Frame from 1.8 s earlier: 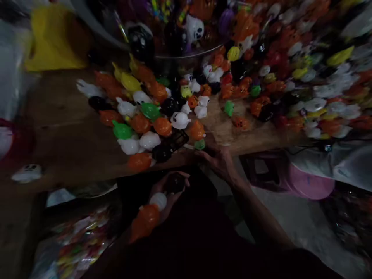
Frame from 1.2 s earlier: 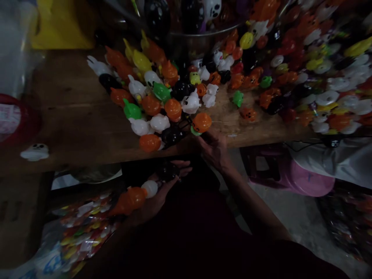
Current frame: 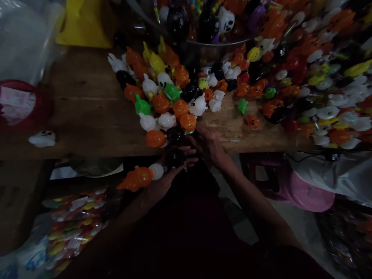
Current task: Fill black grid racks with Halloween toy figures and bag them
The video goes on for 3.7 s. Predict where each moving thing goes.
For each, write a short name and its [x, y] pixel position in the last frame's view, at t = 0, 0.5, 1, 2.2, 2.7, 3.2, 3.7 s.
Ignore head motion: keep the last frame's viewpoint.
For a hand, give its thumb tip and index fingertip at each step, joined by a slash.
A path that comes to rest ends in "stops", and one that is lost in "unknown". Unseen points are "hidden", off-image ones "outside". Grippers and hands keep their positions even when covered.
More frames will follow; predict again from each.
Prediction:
orange toy figure with white ball: [139, 177] [132, 172] [158, 195] [186, 190] [194, 177] [214, 182] [213, 176]
black toy figure: [173, 158] [172, 151] [181, 161] [221, 124] [209, 125] stops
left hand: [185, 162]/[189, 150] [186, 155]/[191, 144] [197, 166]/[195, 154] [195, 175]/[194, 177] [202, 173]/[200, 173] [208, 190]/[207, 203] [208, 196]/[209, 205]
right hand: [185, 134]/[186, 137] [186, 136]/[188, 143] [187, 172]/[182, 166] [205, 134]/[205, 135] [199, 131]/[199, 135] [198, 132]/[205, 138] [193, 136]/[194, 128]

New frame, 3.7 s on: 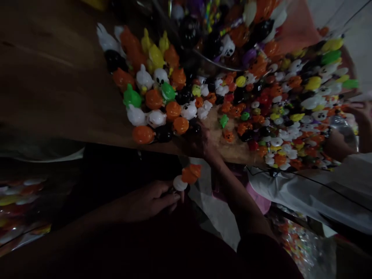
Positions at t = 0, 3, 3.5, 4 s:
orange toy figure with white ball: [189, 175] hidden [183, 116] [183, 116]
black toy figure: [195, 128] hidden [200, 119] [200, 119]
left hand: [182, 193]/[181, 201] outside unknown

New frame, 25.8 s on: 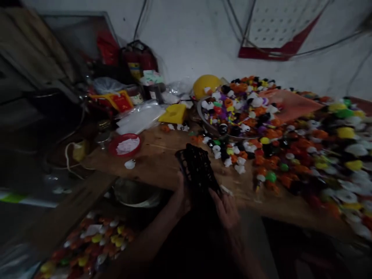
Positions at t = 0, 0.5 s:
empty black grid racks: [198, 174] [174, 161]
left hand: [180, 170]/[202, 179] [161, 150]/[172, 163]
right hand: [208, 210]/[207, 185] [190, 180]/[185, 163]

